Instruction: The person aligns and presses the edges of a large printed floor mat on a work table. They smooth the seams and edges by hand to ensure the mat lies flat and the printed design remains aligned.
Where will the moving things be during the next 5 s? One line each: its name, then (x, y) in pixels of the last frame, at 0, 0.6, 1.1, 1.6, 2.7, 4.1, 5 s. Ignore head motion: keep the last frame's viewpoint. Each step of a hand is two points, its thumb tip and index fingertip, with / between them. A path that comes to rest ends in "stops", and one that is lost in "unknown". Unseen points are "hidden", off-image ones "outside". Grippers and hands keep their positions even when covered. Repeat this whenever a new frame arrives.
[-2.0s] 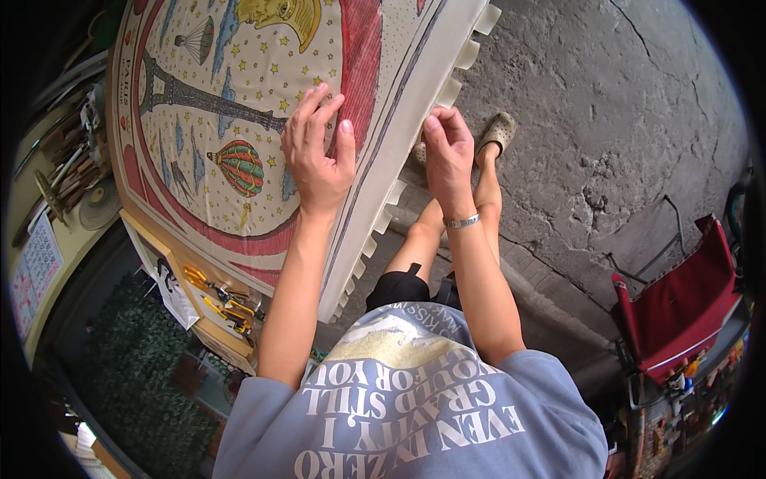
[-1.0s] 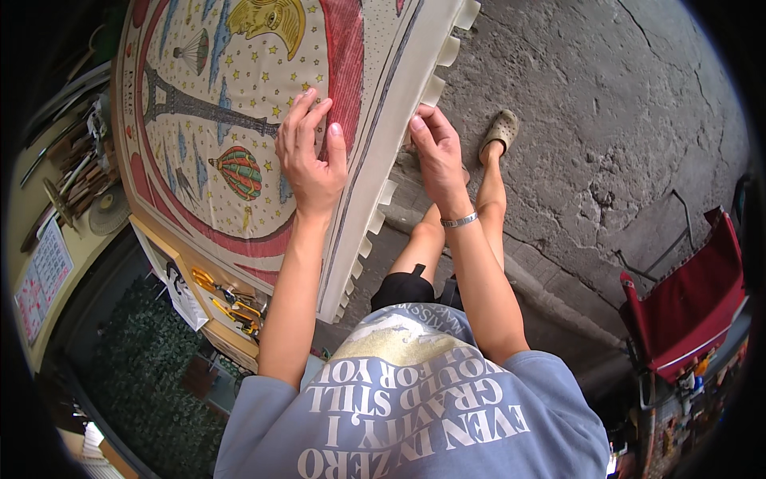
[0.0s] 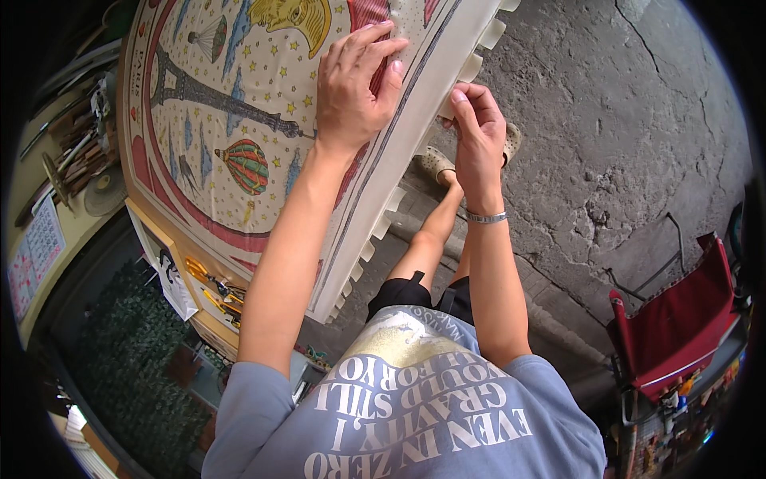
right hand: (456, 92)/(449, 91) (445, 91)/(433, 88) (491, 98)/(468, 88) (473, 53)/(458, 50) (499, 17)/(489, 17) outside outside

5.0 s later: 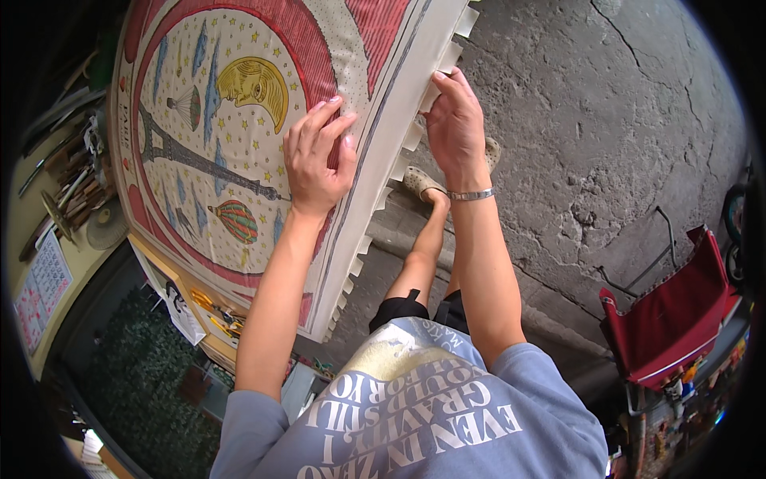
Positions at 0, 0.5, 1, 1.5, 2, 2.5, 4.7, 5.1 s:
right hand: (446, 65)/(430, 59) (470, 8)/(462, 12) (461, 12)/(454, 16) (462, 3)/(457, 15) (459, 9)/(453, 18) (482, 24)/(473, 16) (396, 214)/(379, 211) (338, 268)/(332, 264)

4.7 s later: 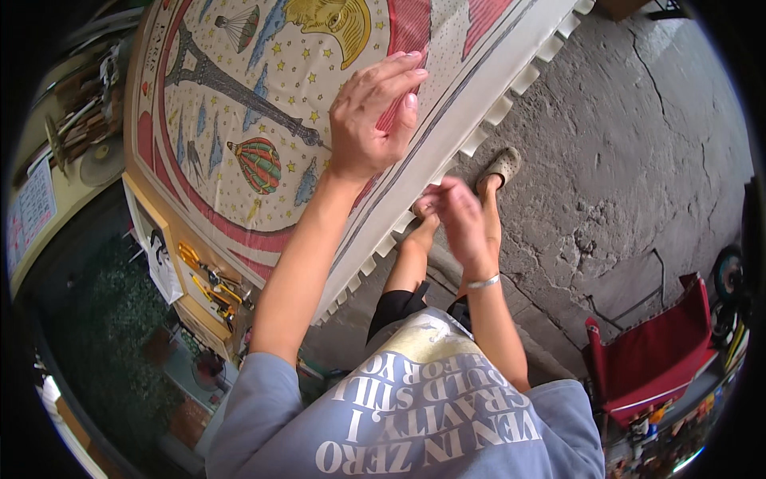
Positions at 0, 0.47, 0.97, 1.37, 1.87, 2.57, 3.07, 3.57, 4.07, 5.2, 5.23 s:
left hand: (416, 103)/(431, 81) (333, 214)/(337, 199) (342, 211)/(346, 197) (340, 220)/(343, 206) unknown
right hand: (471, 175)/(448, 170) (383, 227)/(375, 221) (382, 243)/(376, 226) (372, 249)/(367, 249) (362, 272)/(362, 256) (348, 281)/(349, 265) (339, 288)/(338, 285) (333, 304)/(334, 296) (331, 298)/(327, 295) (315, 321)/(315, 311) (314, 324)/(314, 314)

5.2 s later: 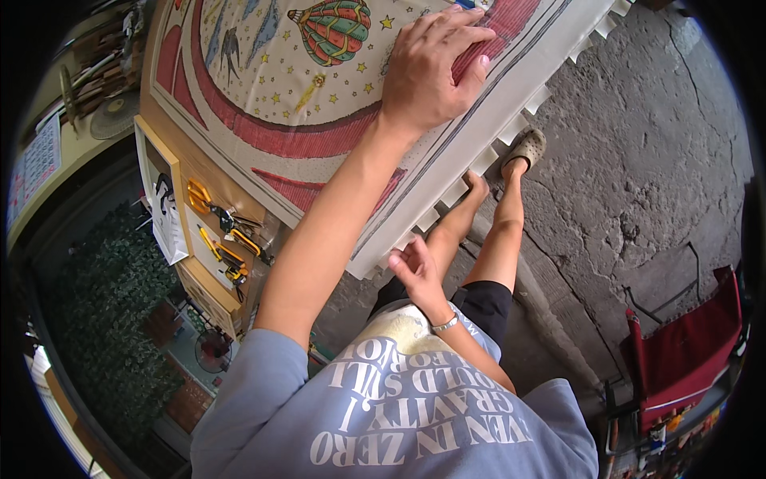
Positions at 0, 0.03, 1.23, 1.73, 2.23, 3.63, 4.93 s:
right hand: (389, 255)/(390, 239) (386, 260)/(386, 245) (385, 257)/(380, 258) (378, 261)/(370, 251) (368, 278)/(363, 261) (595, 316)/(593, 309) unknown

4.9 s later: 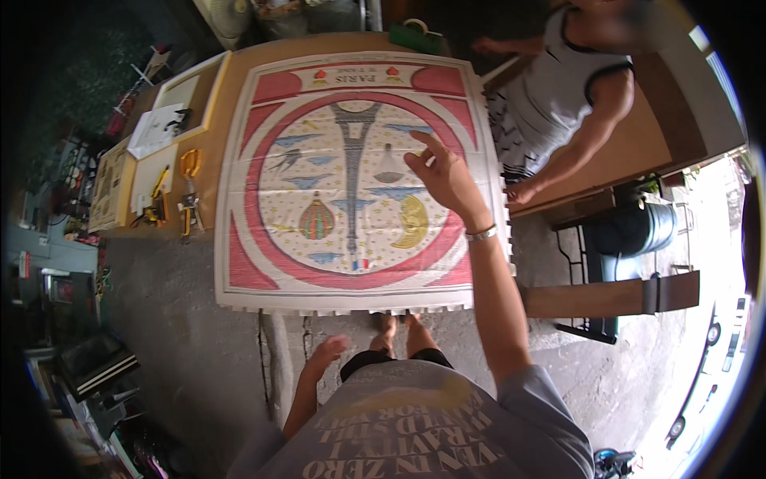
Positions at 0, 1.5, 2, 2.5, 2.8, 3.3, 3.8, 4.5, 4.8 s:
large Paris-print mat: (353, 186) (346, 186) (346, 184) (344, 181) (343, 180) (354, 179) (360, 179) (381, 204) (363, 172)
left hand: (341, 340)/(344, 335) (299, 291)/(296, 283) (300, 291)/(296, 284) (302, 287)/(301, 280) (303, 290)/(302, 283) (288, 300)/(286, 292) (289, 314)/(290, 304) (173, 235)/(193, 234) (180, 156)/(193, 164)
right hand: (409, 160)/(414, 137) (513, 240)/(508, 236) (512, 240)/(506, 237) (515, 240)/(509, 236) (513, 239)/(507, 235) (505, 248)/(500, 242) (505, 258)/(500, 250) (345, 423)/(348, 416) (267, 354)/(271, 348)

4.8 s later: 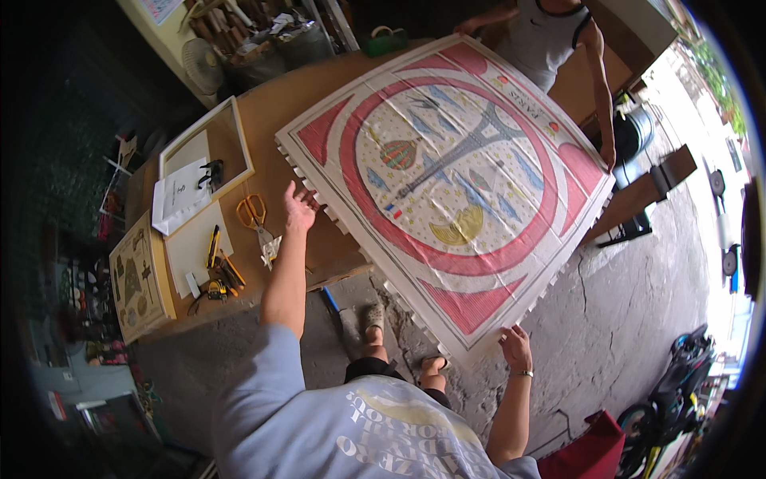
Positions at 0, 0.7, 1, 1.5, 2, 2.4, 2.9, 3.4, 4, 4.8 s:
large Paris-print mat: (443, 163) (382, 143) (400, 139) stops
left hand: (291, 180)/(307, 188) (314, 235)/(309, 227) (366, 281)/(369, 267) (368, 319)/(366, 305) (429, 254)/(435, 242) (481, 229)/(492, 221) (498, 237)/(509, 230) (495, 244)/(507, 239) (491, 228)/(500, 220) (495, 239)/(507, 236)
right hand: (504, 328)/(503, 321) (388, 298)/(391, 296) (397, 313)/(400, 306) (449, 373)/(452, 372) (491, 323)/(483, 328) (509, 250)/(501, 250) (506, 244)/(503, 246) (507, 245)/(501, 246) (505, 245)/(499, 247) (500, 246)/(497, 246)

